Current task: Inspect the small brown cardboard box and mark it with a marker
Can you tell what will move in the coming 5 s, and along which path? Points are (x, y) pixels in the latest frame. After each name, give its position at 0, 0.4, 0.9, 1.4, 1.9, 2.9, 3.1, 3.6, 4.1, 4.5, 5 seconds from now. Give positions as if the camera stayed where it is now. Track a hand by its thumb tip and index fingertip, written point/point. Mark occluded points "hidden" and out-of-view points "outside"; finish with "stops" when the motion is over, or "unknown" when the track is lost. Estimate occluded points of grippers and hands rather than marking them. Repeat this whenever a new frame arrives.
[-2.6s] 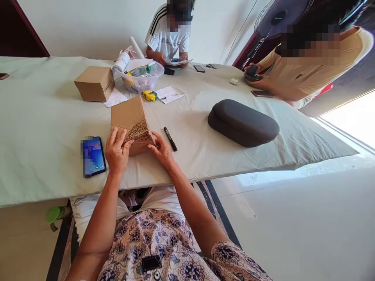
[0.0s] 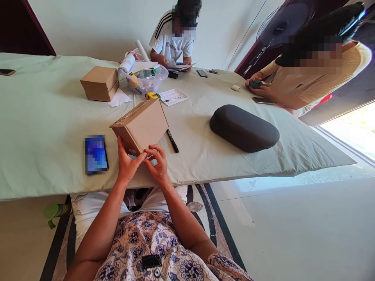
brown cardboard box with black scribbles: (141, 127) (143, 131) (143, 135) (146, 131) (145, 133) (139, 135) (139, 135) (138, 135) (143, 135) stops
left hand: (145, 153)/(120, 135) (139, 157)/(121, 133) (126, 157)/(121, 135) (118, 145)/(123, 136) (120, 146)/(125, 136) (109, 143)/(117, 139) (108, 143)/(115, 139) (104, 143)/(114, 140) (117, 144)/(116, 138) (118, 145)/(114, 137) (127, 146)/(110, 132)
right hand: (144, 158)/(144, 151) (139, 161)/(147, 147) (165, 147)/(175, 140) (175, 146)/(175, 145) (174, 147)/(173, 145) (168, 147)/(166, 145) (168, 148)/(166, 145) (167, 149)/(166, 145) (173, 148)/(170, 146) (174, 149)/(172, 149) (174, 145)/(175, 141)

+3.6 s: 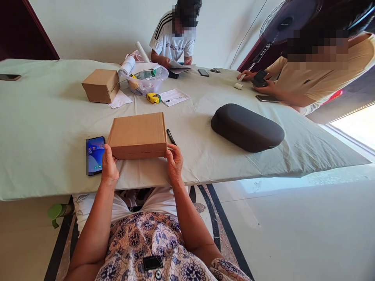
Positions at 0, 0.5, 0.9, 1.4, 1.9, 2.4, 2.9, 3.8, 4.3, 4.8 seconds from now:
brown cardboard box with black scribbles: (138, 136) (142, 136) (142, 139) (143, 137) (143, 138) (143, 136) (145, 134) (145, 141) stops
left hand: (104, 144)/(115, 141) (116, 145)/(116, 139) (118, 147)/(114, 138) (126, 147)/(110, 133) (146, 152)/(116, 136) (127, 147)/(111, 137) (124, 155)/(123, 153) (131, 150)/(129, 145) (145, 150)/(132, 145) (136, 150)/(132, 145)
right hand: (167, 150)/(166, 146) (173, 148)/(170, 146) (173, 149)/(172, 150) (174, 146)/(175, 142) (151, 151)/(173, 138) (173, 146)/(171, 147) (168, 154)/(166, 154) (171, 150)/(170, 150) (159, 150)/(169, 148) (169, 149)/(170, 148)

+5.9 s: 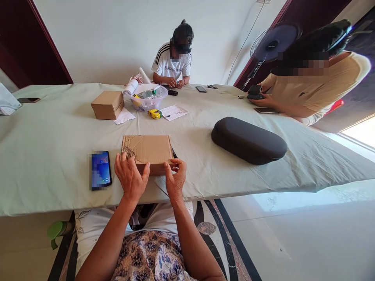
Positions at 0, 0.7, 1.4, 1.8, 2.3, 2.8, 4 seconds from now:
brown cardboard box with black scribbles: (147, 153) (148, 151) (147, 153) (146, 153) (145, 153) (146, 151) (145, 132)
left hand: (147, 163)/(136, 157) (147, 162)/(138, 156) (147, 166)/(138, 155) (145, 167)/(140, 156) (151, 169)/(147, 155) (154, 167)/(149, 154) (136, 141)/(129, 131)
right hand: (166, 163)/(170, 161) (171, 160)/(171, 158) (172, 161)/(171, 162) (170, 160)/(170, 161) (172, 161)/(169, 160) (169, 167)/(169, 167) (153, 141)/(155, 142)

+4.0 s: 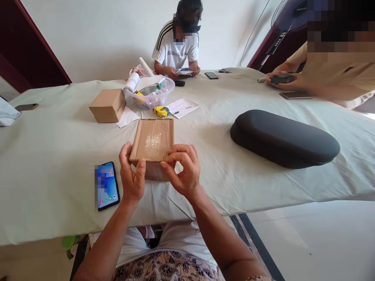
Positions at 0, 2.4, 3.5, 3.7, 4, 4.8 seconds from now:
brown cardboard box with black scribbles: (153, 148) (158, 136) (157, 139) (160, 139) (158, 142) (157, 141)
left hand: (143, 160)/(132, 144) (139, 152)/(144, 150) (148, 151)/(153, 148) (137, 147)/(137, 144) (116, 145)/(122, 141) (156, 152)/(135, 139)
right hand: (165, 159)/(167, 162) (163, 161)/(166, 146) (177, 151)/(178, 140) (180, 149)/(180, 139) (174, 152)/(175, 142) (164, 152)/(170, 146)

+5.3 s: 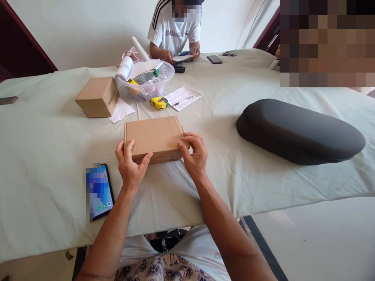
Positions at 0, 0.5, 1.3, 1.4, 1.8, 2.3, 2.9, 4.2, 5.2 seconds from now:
brown cardboard box with black scribbles: (154, 140) (155, 142) (161, 151) (161, 151) (163, 153) (162, 152) (163, 160) (158, 154) (158, 142)
left hand: (151, 153)/(134, 141) (137, 150)/(132, 142) (130, 155)/(126, 144) (128, 153)/(123, 143) (125, 152)/(126, 146) (125, 152)/(126, 150) (121, 144)/(127, 144) (125, 147)/(127, 140) (152, 156)/(127, 141)
right hand: (179, 142)/(180, 141) (186, 138)/(185, 138) (203, 133)/(195, 139) (203, 133)/(196, 140) (205, 137)/(198, 142) (201, 134)/(194, 135) (196, 135)/(190, 136) (191, 139)/(188, 130) (165, 153)/(184, 147)

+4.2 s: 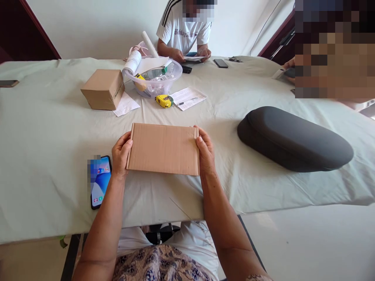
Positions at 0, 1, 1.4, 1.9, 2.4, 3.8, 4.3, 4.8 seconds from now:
brown cardboard box with black scribbles: (163, 149) (164, 137) (164, 138) (163, 137) (161, 138) (160, 135) (159, 134) (158, 147)
left hand: (131, 140)/(133, 134) (157, 150)/(134, 134) (161, 152)/(133, 136) (150, 148)/(133, 134) (138, 147)/(123, 133) (148, 146)/(137, 137) (136, 145)/(129, 136) (124, 139)/(122, 136)
right hand: (197, 137)/(193, 129) (170, 149)/(189, 145) (166, 151)/(187, 147) (189, 143)/(189, 142) (186, 142)/(198, 128) (184, 142)/(185, 141) (187, 141)/(188, 137) (193, 138)/(190, 135)

